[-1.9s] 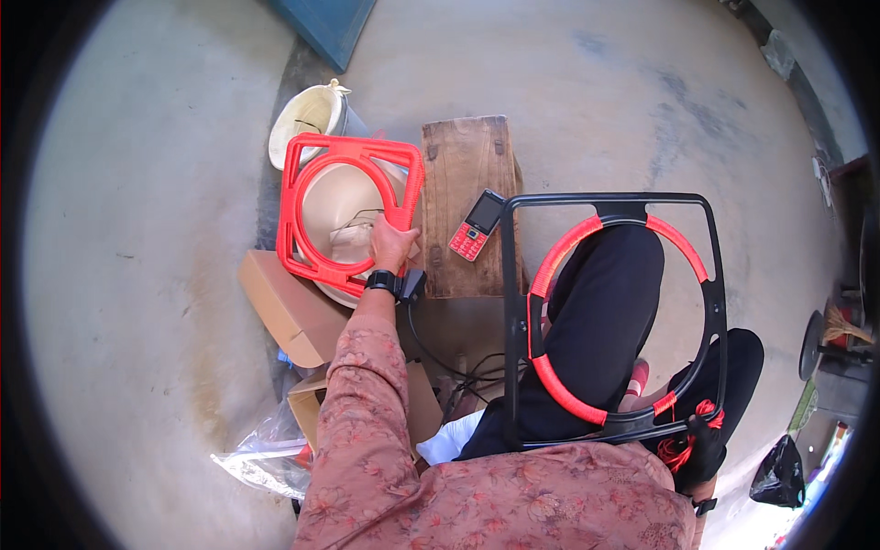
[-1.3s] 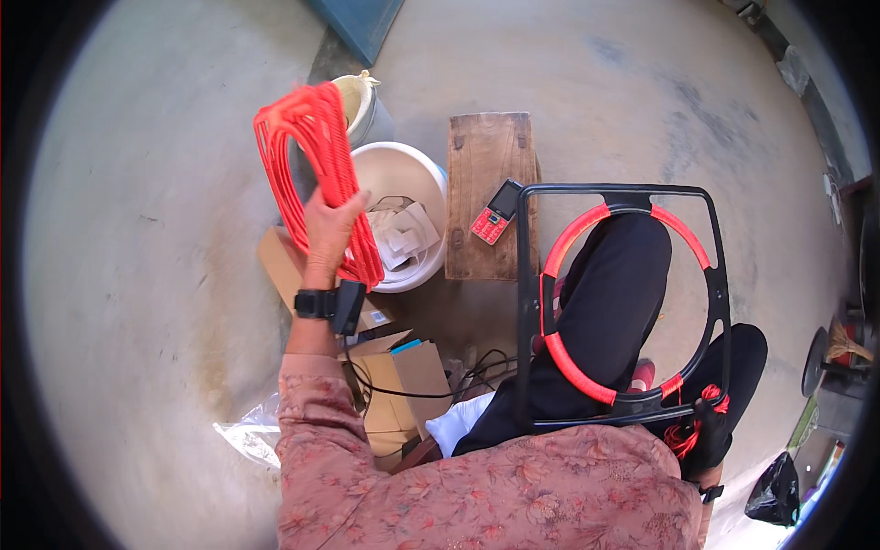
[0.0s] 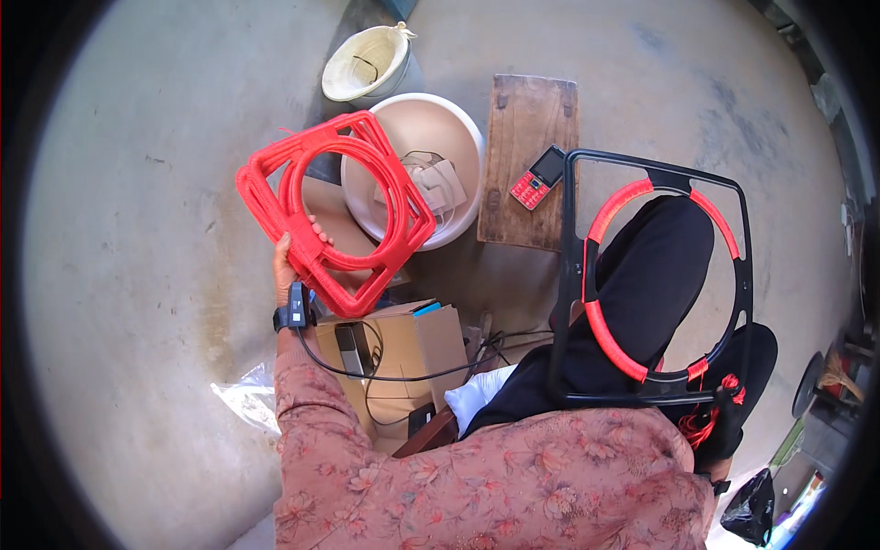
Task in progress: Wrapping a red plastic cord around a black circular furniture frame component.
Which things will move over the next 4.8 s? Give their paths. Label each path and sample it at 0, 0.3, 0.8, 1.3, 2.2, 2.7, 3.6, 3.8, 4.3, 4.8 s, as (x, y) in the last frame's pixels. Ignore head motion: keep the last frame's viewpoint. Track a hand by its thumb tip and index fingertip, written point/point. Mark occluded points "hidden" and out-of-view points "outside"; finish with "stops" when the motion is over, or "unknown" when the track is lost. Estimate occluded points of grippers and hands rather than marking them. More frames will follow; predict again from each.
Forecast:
stack of red wrapped frames: (337, 210) (344, 213) (348, 211) (362, 202) (343, 171) (342, 198) (352, 209) (359, 206) stops
left hand: (284, 233)/(310, 220) (304, 235)/(304, 228) (317, 239)/(320, 226) (356, 206)/(368, 193) (374, 249)/(370, 229) (343, 269)/(346, 268) (351, 270)/(358, 249) (379, 250)/(383, 226) (421, 304)/(421, 290) (420, 299)/(421, 281)

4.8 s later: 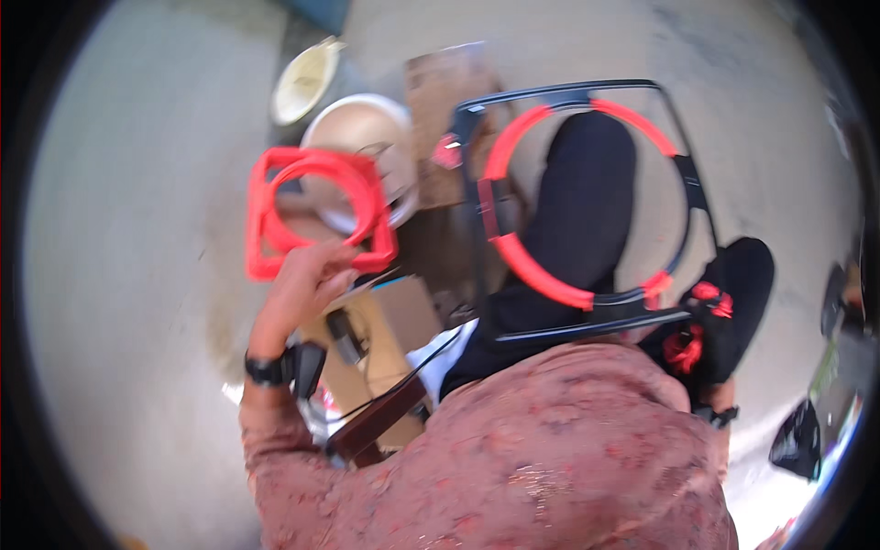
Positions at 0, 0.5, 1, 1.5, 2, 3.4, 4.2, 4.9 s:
black square frame with partly wrapped ring: (586, 206) (591, 198) (574, 207) (607, 195) (594, 202) (615, 225) (583, 238) (577, 228)
bundle of red plastic cord: (696, 327) (692, 317) (681, 320) (666, 335) (663, 330) (708, 321) (684, 374) (633, 294)
left hand: (350, 272)/(350, 257) (396, 376)/(378, 372) (365, 407)/(372, 386) (386, 261)/(398, 259) (299, 320)/(312, 319) (626, 299)/(628, 288) (633, 305)/(631, 317) (636, 303)/(632, 321)
right hand: (696, 318)/(693, 303) (681, 307)/(678, 312) (662, 316)/(666, 329) (648, 326)/(645, 341) (644, 328)/(645, 340) (679, 327)/(683, 336) (695, 415)/(706, 386) (667, 324)/(662, 298)

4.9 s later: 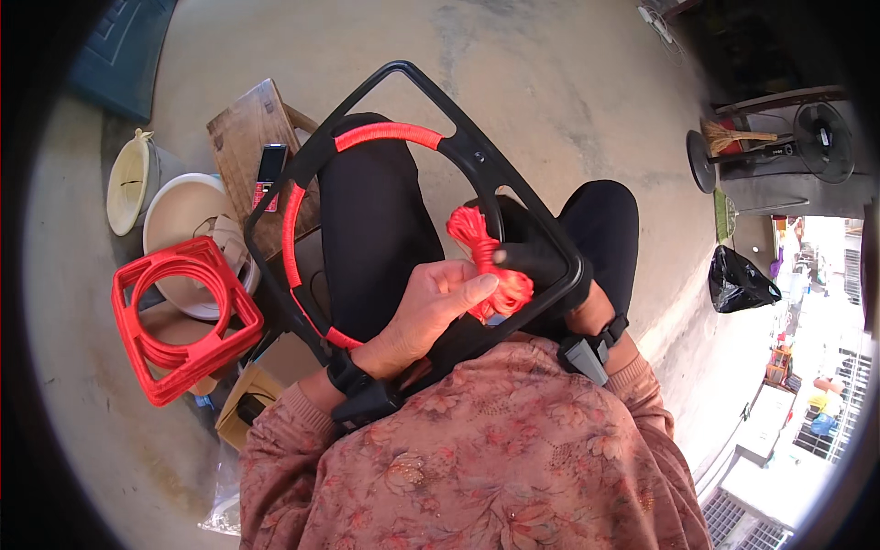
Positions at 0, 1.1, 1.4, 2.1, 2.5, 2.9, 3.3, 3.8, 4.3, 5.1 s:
bundle of red plastic cord: (490, 265) (654, 277) (523, 268) (566, 204) (676, 280) (668, 276) (532, 277) (490, 275) (672, 276) (488, 266)
left hand: (491, 277)/(497, 294) (481, 270)/(483, 281) (483, 279)/(485, 290) (466, 267)/(491, 293) (479, 266)/(492, 283) (484, 272)/(485, 281) (486, 274)/(485, 288) (475, 258)/(499, 283) (480, 265)/(496, 288) (489, 267)/(502, 273)
right hand: (539, 274)/(524, 252) (660, 262)/(647, 247) (570, 319)/(567, 288) (609, 297)/(612, 260) (688, 272)/(674, 267) (677, 280)/(656, 256) (594, 324)/(583, 297) (546, 293)/(533, 263) (672, 279)/(661, 259) (528, 285)/(513, 256)

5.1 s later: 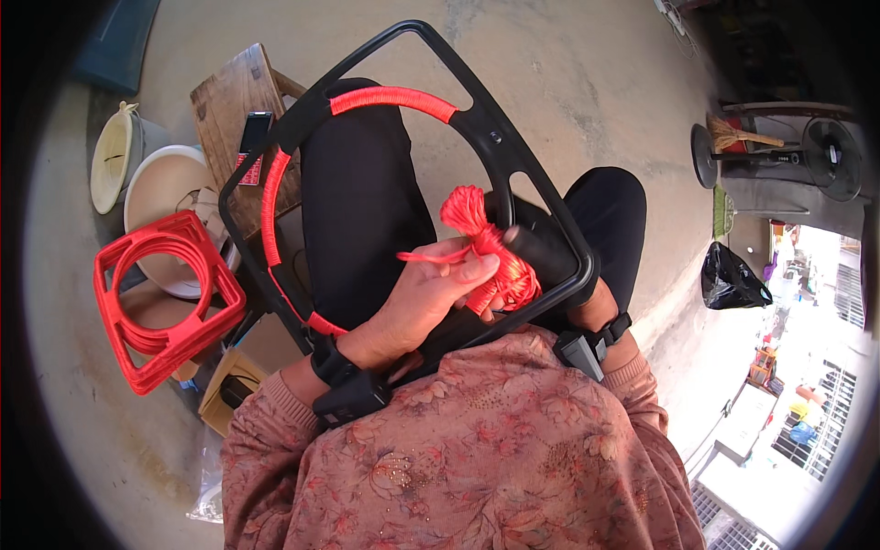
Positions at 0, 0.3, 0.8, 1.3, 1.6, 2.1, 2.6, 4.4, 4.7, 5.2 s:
bundle of red plastic cord: (488, 252) (476, 239) (672, 282) (520, 246) (499, 253) (491, 249) (681, 285) (647, 288) (636, 317) (519, 300)
left hand: (492, 255)/(504, 261) (465, 248)/(494, 277) (494, 255)/(498, 279) (499, 266)/(498, 280) (485, 245)/(502, 265) (477, 244)/(502, 273) (486, 254)/(505, 277) (487, 246)/(507, 275) (493, 253)/(497, 269) (493, 258)/(493, 270)
right hand: (530, 274)/(514, 241) (520, 262)/(513, 228) (673, 279)/(664, 267) (569, 313)/(560, 291) (566, 298)/(553, 268) (550, 280)/(542, 249) (667, 281)/(660, 272) (659, 278)/(650, 246) (661, 289)/(642, 277) (516, 314)/(519, 273)

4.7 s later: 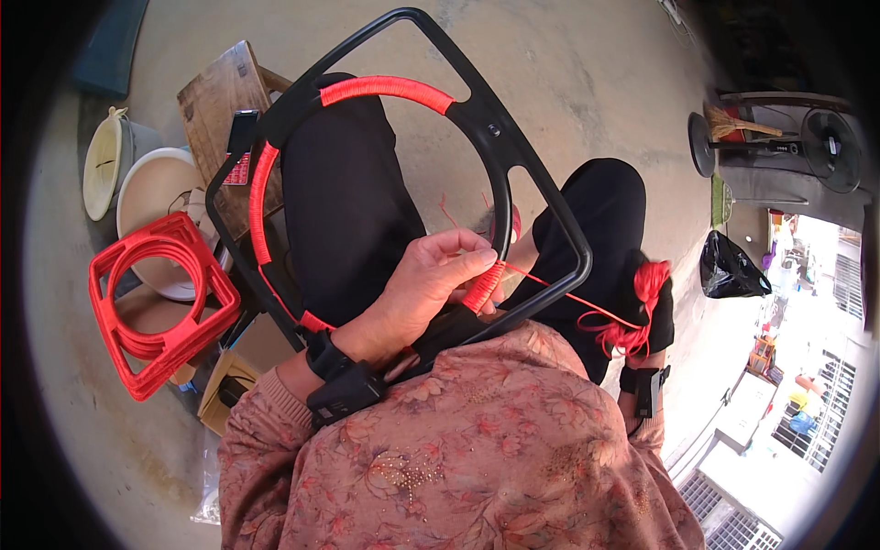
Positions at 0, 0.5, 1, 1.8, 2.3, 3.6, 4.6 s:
black square frame with partly wrapped ring: (384, 203) (381, 204) (373, 205) (373, 193) (371, 211) (446, 130) (437, 149)
bundle of red plastic cord: (637, 309) (517, 295) (522, 274) (542, 280) (604, 243) (620, 206) (614, 232)
small black device with cables: hidden hidden hidden hidden hidden (369, 404) (306, 454)
left hand: (490, 247)/(494, 263) (490, 252)/(490, 264) (486, 256)/(486, 268) (485, 264)/(488, 277) (488, 265)/(487, 273) (369, 427)/(371, 434) (297, 491)/(321, 455)
right hand: (662, 280)/(642, 268) (514, 309)/(517, 267) (510, 293)/(511, 257) (550, 273)/(531, 267) (580, 245)/(582, 210) (603, 187)/(589, 173) (603, 196)/(590, 183)

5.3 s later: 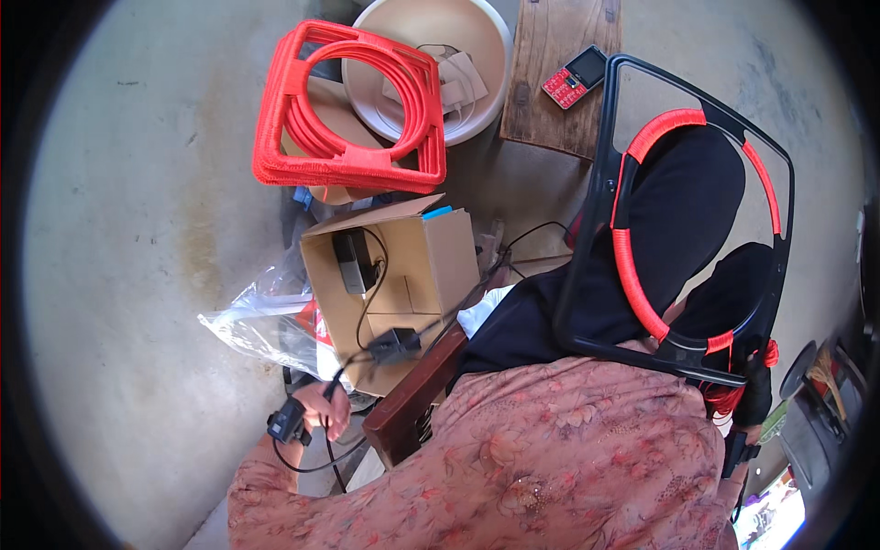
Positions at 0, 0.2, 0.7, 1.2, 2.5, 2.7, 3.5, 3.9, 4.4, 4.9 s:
small black device with cables: (395, 345) (386, 284) (413, 278) stops
left hand: (325, 414)/(337, 421) (327, 399)/(353, 405) (361, 244)/(354, 262) (435, 203)/(428, 214) (465, 225)/(453, 234) (387, 291)/(378, 295) (408, 341)/(401, 349) (416, 338)/(414, 337) (429, 356)/(438, 349) (441, 342)/(444, 342)
right hand: (756, 357)/(754, 338) (755, 356)/(753, 339) (759, 356)/(755, 339) (759, 364)/(759, 346) (736, 364)/(740, 351) (741, 364)/(743, 352) (753, 363)/(755, 345) stops

